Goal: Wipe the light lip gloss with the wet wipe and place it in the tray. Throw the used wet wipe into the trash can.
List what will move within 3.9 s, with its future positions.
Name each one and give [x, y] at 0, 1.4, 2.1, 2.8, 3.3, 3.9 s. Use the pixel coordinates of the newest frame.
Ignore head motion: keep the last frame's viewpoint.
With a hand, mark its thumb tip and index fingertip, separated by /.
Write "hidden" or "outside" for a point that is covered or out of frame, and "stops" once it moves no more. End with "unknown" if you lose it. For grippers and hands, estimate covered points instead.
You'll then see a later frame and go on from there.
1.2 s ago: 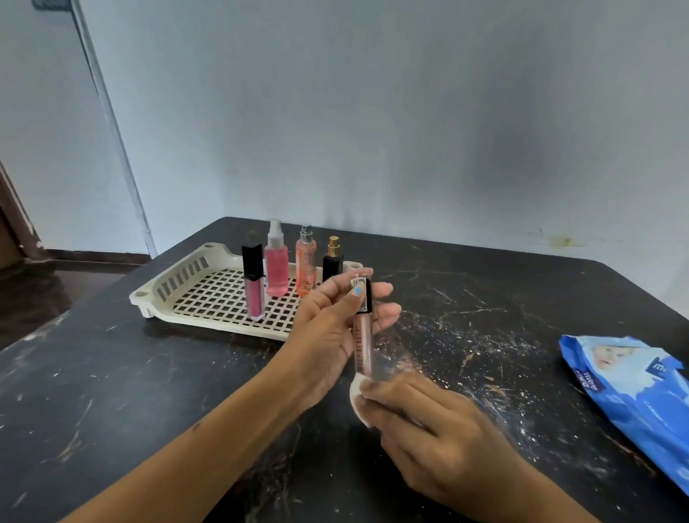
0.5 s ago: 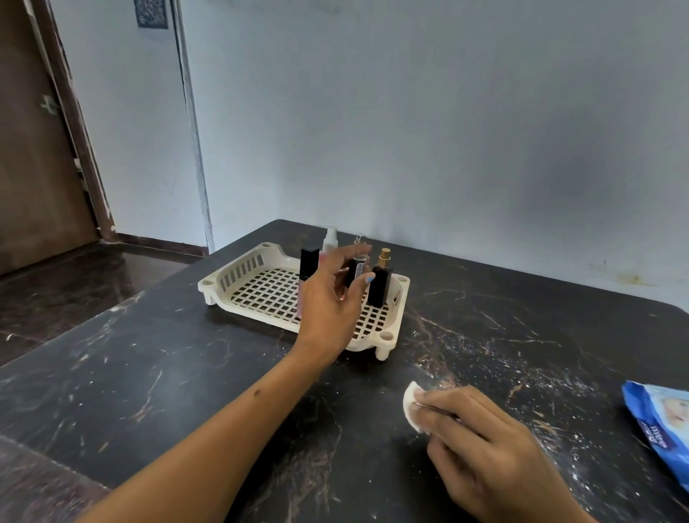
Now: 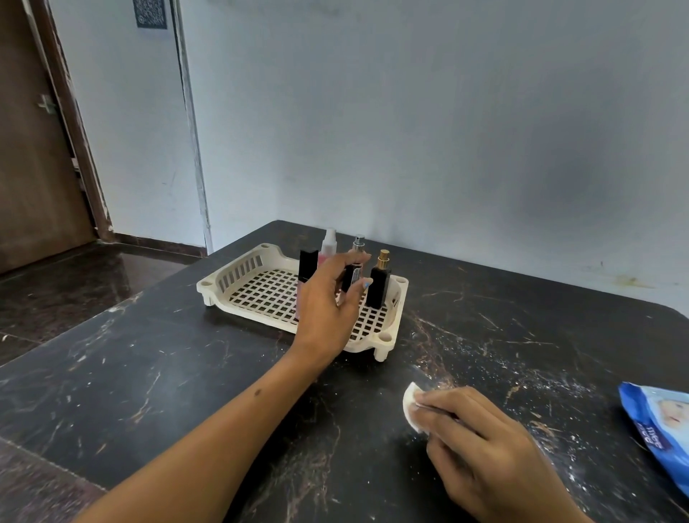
left hand: [367, 279]/[369, 254] [363, 275]/[363, 243] [367, 275]/[364, 244] [369, 265]/[362, 235] [356, 253]/[333, 221] outside

